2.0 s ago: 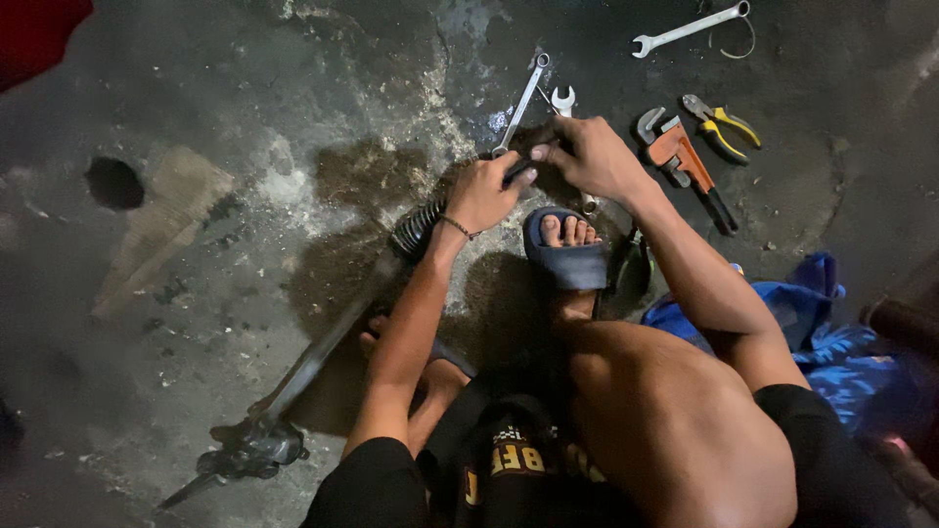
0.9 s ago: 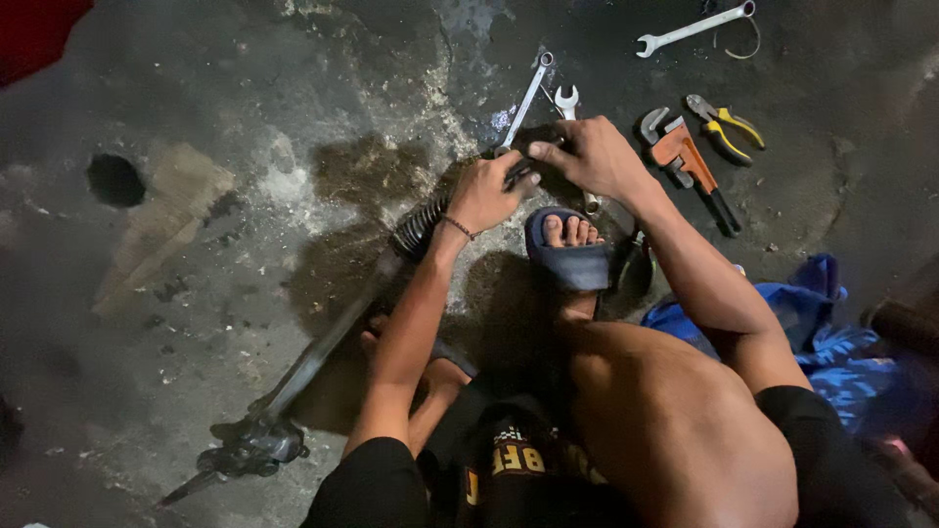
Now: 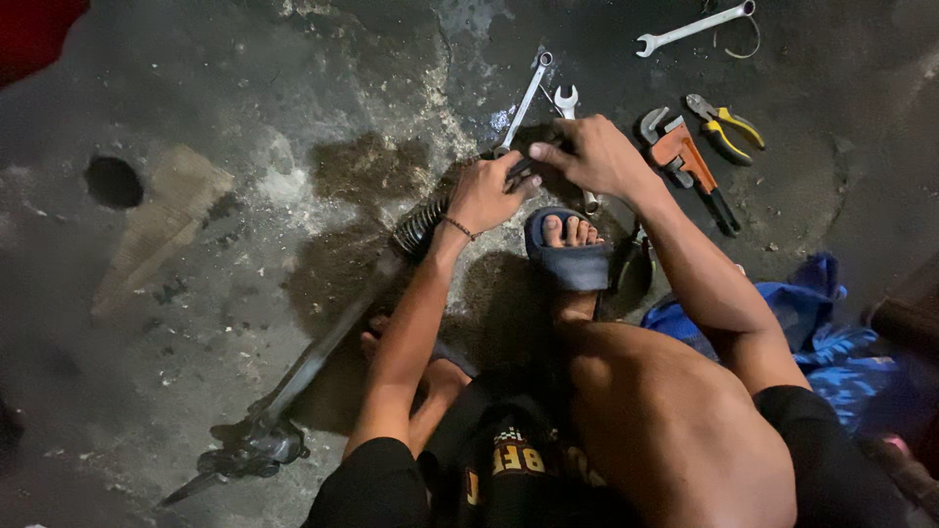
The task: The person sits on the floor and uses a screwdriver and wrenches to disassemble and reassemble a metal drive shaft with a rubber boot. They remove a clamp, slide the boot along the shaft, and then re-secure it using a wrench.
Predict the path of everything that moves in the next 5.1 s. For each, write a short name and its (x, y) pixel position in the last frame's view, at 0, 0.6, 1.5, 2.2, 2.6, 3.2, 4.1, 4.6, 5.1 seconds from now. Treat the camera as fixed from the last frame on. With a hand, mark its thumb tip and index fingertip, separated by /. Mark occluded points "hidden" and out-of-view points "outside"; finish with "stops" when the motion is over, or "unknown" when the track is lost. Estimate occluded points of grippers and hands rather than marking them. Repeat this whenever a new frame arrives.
right hand: (538, 157)/(556, 149) (533, 162)/(547, 147) (547, 173)/(541, 145) (558, 162)/(548, 136) (537, 151)/(550, 145) (538, 163)/(546, 145) (532, 153)/(548, 148) stops

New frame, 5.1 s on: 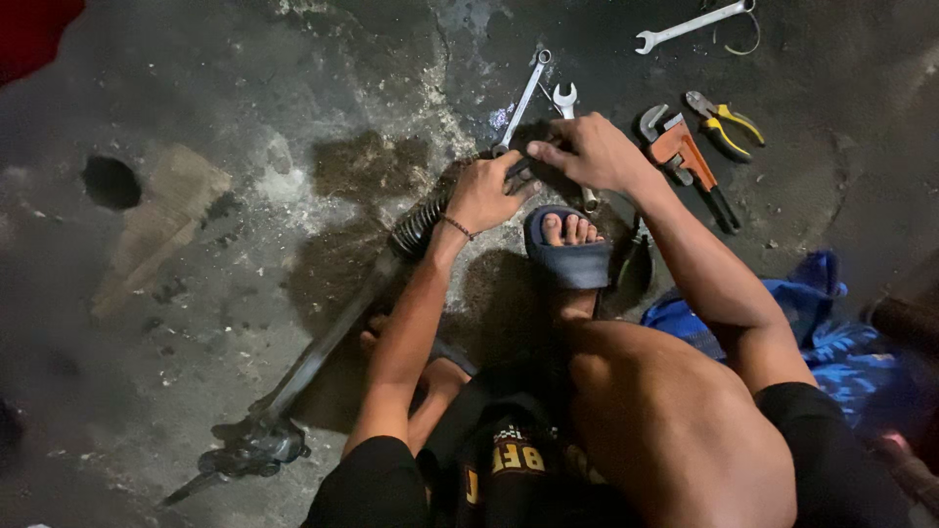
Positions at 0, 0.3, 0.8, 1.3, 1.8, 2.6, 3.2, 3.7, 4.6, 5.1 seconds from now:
left hand: (536, 188)/(520, 175) (537, 187)/(518, 173) (536, 187)/(520, 174) (537, 188)/(520, 172) (537, 188)/(521, 171) (535, 190)/(520, 175) (535, 191)/(522, 180) (538, 180)/(521, 169) (538, 188)/(519, 169) (501, 183)/(489, 140)
right hand: (533, 155)/(554, 147) (536, 167)/(540, 141) (534, 167)/(544, 140) (533, 168)/(538, 141) (530, 166)/(548, 148) (536, 176)/(537, 155) (529, 171)/(539, 147) (602, 83)/(589, 80) (536, 156)/(549, 143) (583, 103)/(584, 83)

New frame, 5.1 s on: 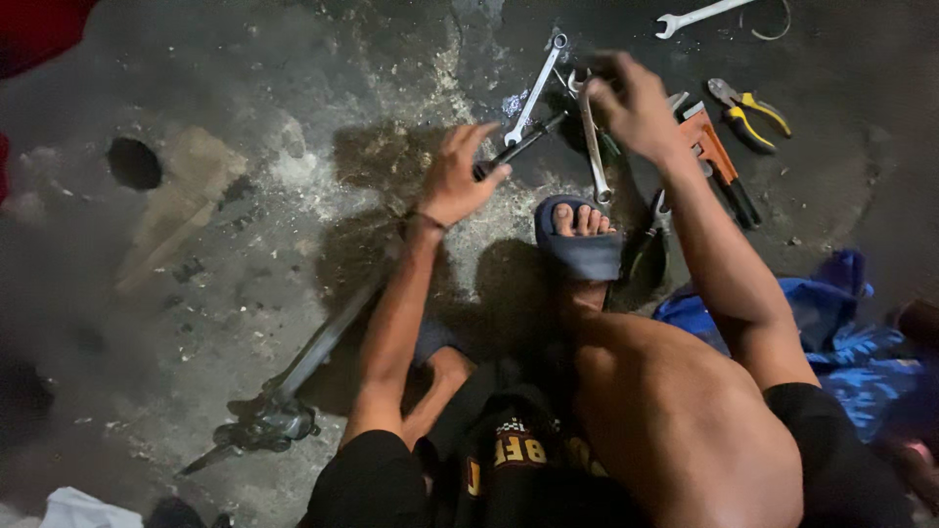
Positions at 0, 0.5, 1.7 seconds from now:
metal drive shaft with rubber boot: (393, 255) (398, 267) (328, 229)
left hand: (507, 171)/(494, 127) (430, 284)/(387, 227) (363, 253)/(343, 249)
right hand: (591, 85)/(591, 64) (663, 65)/(671, 50) (512, 199)/(503, 175)

